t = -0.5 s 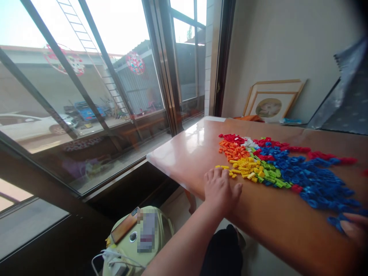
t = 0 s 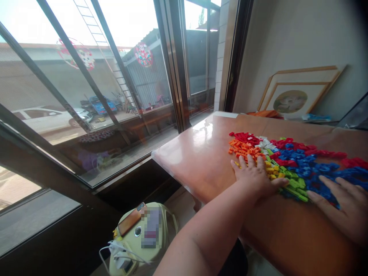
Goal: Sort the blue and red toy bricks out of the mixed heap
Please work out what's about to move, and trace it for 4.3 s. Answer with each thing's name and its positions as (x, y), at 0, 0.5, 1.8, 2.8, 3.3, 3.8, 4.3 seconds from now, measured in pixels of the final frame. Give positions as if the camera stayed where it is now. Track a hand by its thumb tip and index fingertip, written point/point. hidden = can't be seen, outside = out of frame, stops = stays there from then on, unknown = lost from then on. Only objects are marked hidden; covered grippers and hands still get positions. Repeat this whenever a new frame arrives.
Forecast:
heap of colorful toy bricks: (290, 165) (298, 161) (289, 148) (292, 151) (294, 153) (298, 162) (303, 166)
left hand: (288, 181)/(263, 157) (301, 177)/(277, 157) (304, 190)/(312, 181) unknown

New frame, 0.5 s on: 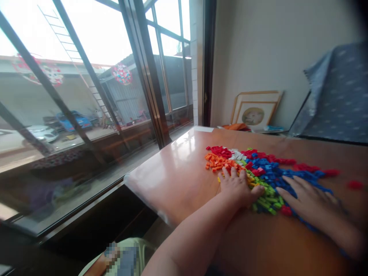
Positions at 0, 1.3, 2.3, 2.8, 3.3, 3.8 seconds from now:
heap of colorful toy bricks: (262, 175) (254, 161) (257, 164) (258, 166) (262, 175) (266, 179)
left hand: (266, 190)/(246, 170) (272, 201)/(277, 191) unknown

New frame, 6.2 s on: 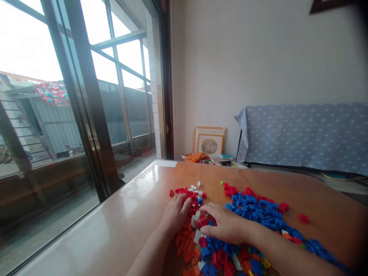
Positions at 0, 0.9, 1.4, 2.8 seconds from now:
heap of colorful toy bricks: (230, 230) (233, 239) (220, 236) (248, 239)
right hand: (204, 233)/(199, 215) (221, 200)/(225, 203) (198, 179)/(200, 178) unknown

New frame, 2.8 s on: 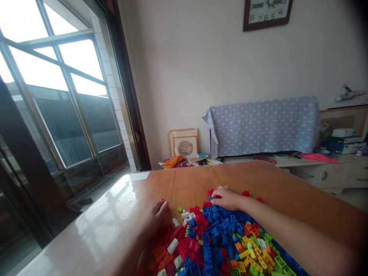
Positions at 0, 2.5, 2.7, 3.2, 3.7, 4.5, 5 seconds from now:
heap of colorful toy bricks: (219, 242) (208, 262) (206, 269) (204, 270) (214, 266) (220, 255) outside
left hand: (167, 202)/(168, 206) (184, 198)/(186, 198) (179, 197)/(187, 202) (189, 216)/(194, 220) (194, 233)/(192, 244) (180, 213)/(188, 214) (155, 233)/(160, 221)

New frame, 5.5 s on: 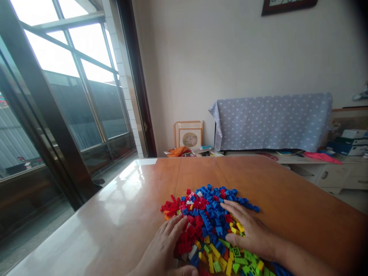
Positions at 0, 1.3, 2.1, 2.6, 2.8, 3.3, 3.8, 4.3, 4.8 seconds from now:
heap of colorful toy bricks: (212, 230) (220, 245) (209, 245) (216, 245) (216, 240) (214, 236) (217, 241) (217, 237) (218, 236)
left hand: outside/(188, 219) (184, 209)/(188, 207) (161, 219)/(164, 217) (171, 213)/(174, 211) (179, 202)/(181, 202) (190, 205)/(186, 198) (206, 220)/(203, 207) (216, 242)/(219, 224) (209, 223)/(214, 220)
right hand: (230, 238)/(222, 206) outside (226, 245)/(219, 234) (235, 207)/(228, 199) (228, 205)/(220, 196) (226, 211)/(222, 208) (237, 233)/(227, 215) (234, 248)/(219, 225) (234, 224)/(223, 215)

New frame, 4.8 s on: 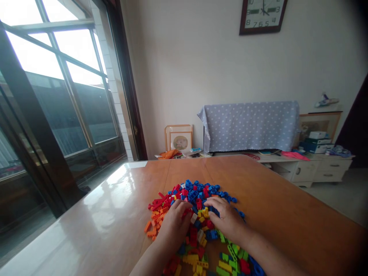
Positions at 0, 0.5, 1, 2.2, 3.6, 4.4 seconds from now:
heap of colorful toy bricks: (198, 224) (199, 235) (199, 235) (197, 226) (195, 222) (207, 218)
left hand: (191, 213)/(195, 210) (176, 199)/(179, 198) (149, 192)/(154, 194) (214, 247)/(208, 211) (184, 210)/(184, 208) (184, 175)/(180, 175)
right hand: (213, 213)/(204, 207) (208, 237)/(200, 233) outside outside/(230, 238) (213, 205)/(205, 200) (198, 257)/(190, 217)

